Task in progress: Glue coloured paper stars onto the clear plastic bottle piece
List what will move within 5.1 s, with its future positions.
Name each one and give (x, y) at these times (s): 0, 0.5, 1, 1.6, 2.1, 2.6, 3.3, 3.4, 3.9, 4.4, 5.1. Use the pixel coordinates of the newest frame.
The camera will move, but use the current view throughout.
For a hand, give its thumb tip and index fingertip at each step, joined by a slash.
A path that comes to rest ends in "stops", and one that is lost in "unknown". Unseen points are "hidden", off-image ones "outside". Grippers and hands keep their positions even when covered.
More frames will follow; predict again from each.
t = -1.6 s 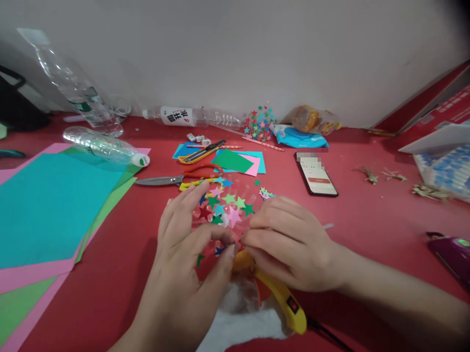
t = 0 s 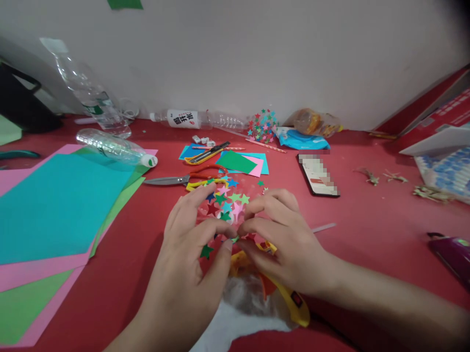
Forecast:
clear plastic bottle piece with paper stars: (227, 210) (228, 210) (228, 211) (228, 212) (229, 211) (227, 213) (229, 222) stops
yellow hot glue gun: (266, 270) (266, 270) (266, 270) (266, 270) (266, 270) (266, 270) (266, 270) (269, 268) (267, 265) (305, 250) (324, 210)
small blue paper star: (225, 249) (225, 249) (225, 249) (225, 249) (225, 249) (225, 249) (225, 249) (225, 249) (225, 249) (225, 249) (224, 276)
left hand: (222, 236)/(234, 235) (223, 238)/(238, 234) (227, 233)/(232, 238) (223, 239)/(239, 231) (226, 240)/(241, 233) (221, 233)/(230, 232) (201, 215)/(198, 220) (198, 222)/(195, 233) (180, 241)/(175, 247) (218, 258)/(215, 251) (210, 259)/(211, 267)
right hand: (244, 235)/(241, 239) (245, 232)/(243, 237) (254, 234)/(248, 238) (252, 234)/(245, 237) (246, 235)/(245, 240) (251, 235)/(248, 235) (269, 245)/(281, 253) (268, 257)/(286, 263) (274, 282)/(288, 276) (317, 274)/(312, 262) (326, 237)/(311, 219)

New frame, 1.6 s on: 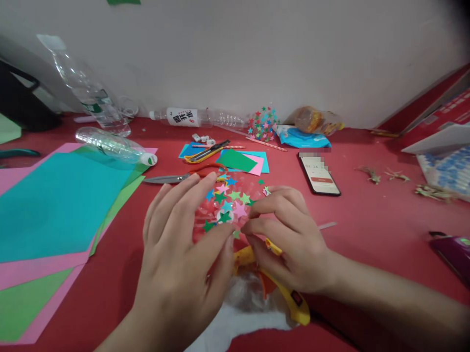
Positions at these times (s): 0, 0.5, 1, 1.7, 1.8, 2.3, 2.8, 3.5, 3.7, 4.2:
clear plastic bottle piece with paper stars: (228, 210) (229, 210) (227, 211) (228, 220) stops
yellow hot glue gun: (267, 269) (267, 269) (267, 269) (267, 269) (268, 267) (267, 263) (303, 247) (321, 207) (331, 208) (341, 271)
small blue paper star: (224, 247) (224, 247) (224, 247) (224, 247) (224, 247) (224, 247) (224, 247) (224, 274) (223, 288) (221, 249)
left hand: (223, 238)/(238, 230) (226, 239)/(240, 232) (221, 231)/(229, 230) (200, 213)/(197, 219) (197, 221)/(194, 231) (180, 239)/(174, 246) (218, 256)/(215, 250) (210, 258)/(211, 265) (215, 277)/(212, 289) (223, 252)/(216, 265)
right hand: (252, 233)/(245, 236) (246, 234)/(244, 239) (251, 234)/(247, 233) (269, 243)/(281, 251) (268, 256)/(286, 262) (274, 280)/(288, 274) (318, 273)/(312, 261) (327, 236)/(311, 218) (322, 250)/(308, 239) (325, 312)/(289, 280)

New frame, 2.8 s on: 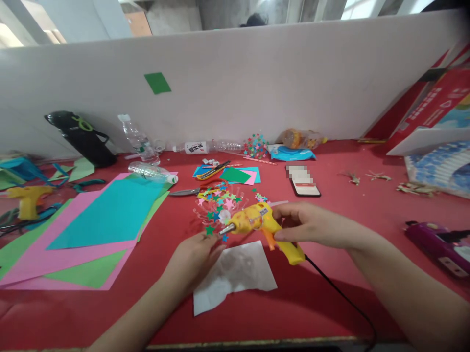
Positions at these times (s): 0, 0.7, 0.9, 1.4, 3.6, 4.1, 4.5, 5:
yellow hot glue gun: (264, 220) (269, 193) (275, 193) (271, 222) hidden hidden hidden (250, 246)
small blue paper star: (225, 238) (219, 244) (217, 247) (213, 217) (214, 216) (214, 215) (214, 214) (197, 213)
left hand: (220, 244)/(219, 242) (213, 241)/(215, 249) (213, 241)/(212, 253) (214, 219)/(212, 230) (211, 218)/(215, 224) (213, 217)/(214, 222) (211, 218)/(213, 222) (195, 214)/(195, 219)
right hand: (272, 234)/(275, 232) (274, 210)/(272, 204) (272, 219)/(269, 216) (258, 238)/(251, 235) unknown

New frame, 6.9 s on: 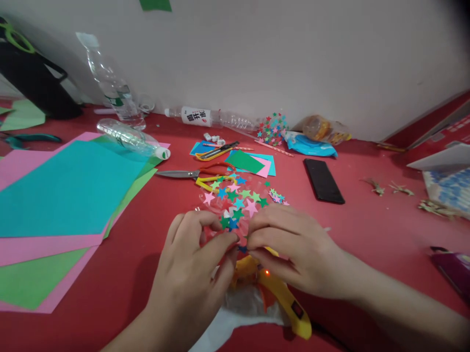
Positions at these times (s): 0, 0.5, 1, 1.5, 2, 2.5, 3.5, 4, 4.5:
small blue paper star: (242, 249) (243, 245) (242, 243) (240, 245) (240, 243) (240, 241) (239, 238) stops
left hand: (223, 242)/(236, 236) (226, 246)/(238, 236) (228, 246)/(240, 238) (229, 244)/(239, 239) (228, 242)/(238, 239) (227, 240)/(237, 237) (225, 233)/(236, 235) stops
right hand: (252, 248)/(251, 256) (252, 243)/(249, 249) (251, 240)/(249, 247) (249, 240)/(246, 248) (249, 242)/(246, 245) (251, 240)/(248, 244) stops

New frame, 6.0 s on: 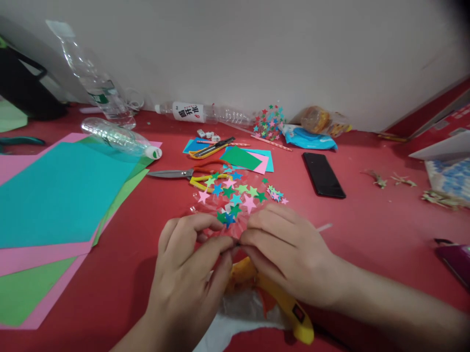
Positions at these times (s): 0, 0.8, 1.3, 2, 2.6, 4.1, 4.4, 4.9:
left hand: (219, 243)/(233, 243) (220, 244)/(236, 241) (217, 244)/(234, 243) (220, 239)/(233, 241) (221, 242)/(231, 242) (219, 247)/(228, 234) (215, 232)/(218, 220) (212, 226)/(201, 197)
right hand: (247, 241)/(241, 250) (247, 239)/(242, 246) (251, 257)/(240, 248) (252, 241)/(242, 238) (250, 240)/(252, 250) (248, 235)/(240, 236) (250, 244)/(239, 248) (265, 200)/(260, 186)

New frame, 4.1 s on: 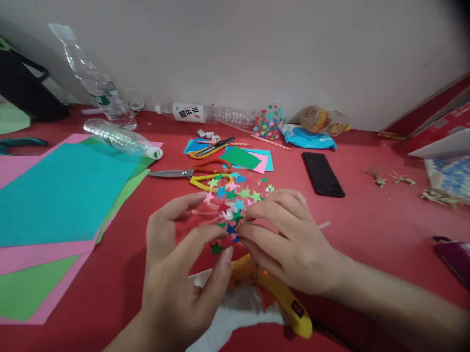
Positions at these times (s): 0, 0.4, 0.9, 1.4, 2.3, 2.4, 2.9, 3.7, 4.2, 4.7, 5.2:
clear plastic bottle piece with paper stars: (233, 209) (231, 206) (226, 207) (234, 195) (242, 188) (242, 188) (240, 186) (242, 189) (243, 190) (233, 192) (222, 205)
left hand: (219, 244)/(228, 231) (215, 229)/(218, 217) (212, 224)/(202, 196) (233, 212)/(220, 183) (248, 209)/(222, 186) (248, 210)/(223, 186) (246, 214)/(219, 185) (247, 217)/(215, 184) (247, 214)/(218, 186) (229, 214)/(213, 181) (220, 220)/(210, 181)
right hand: (247, 232)/(240, 234) (249, 240)/(239, 244) (263, 198)/(259, 184) (262, 183)/(251, 175) (290, 209)/(280, 184) (288, 208)/(278, 182) (276, 206)/(274, 192) (282, 203)/(279, 211) (281, 214)/(280, 204) (281, 174)/(273, 155) (249, 204)/(247, 190)

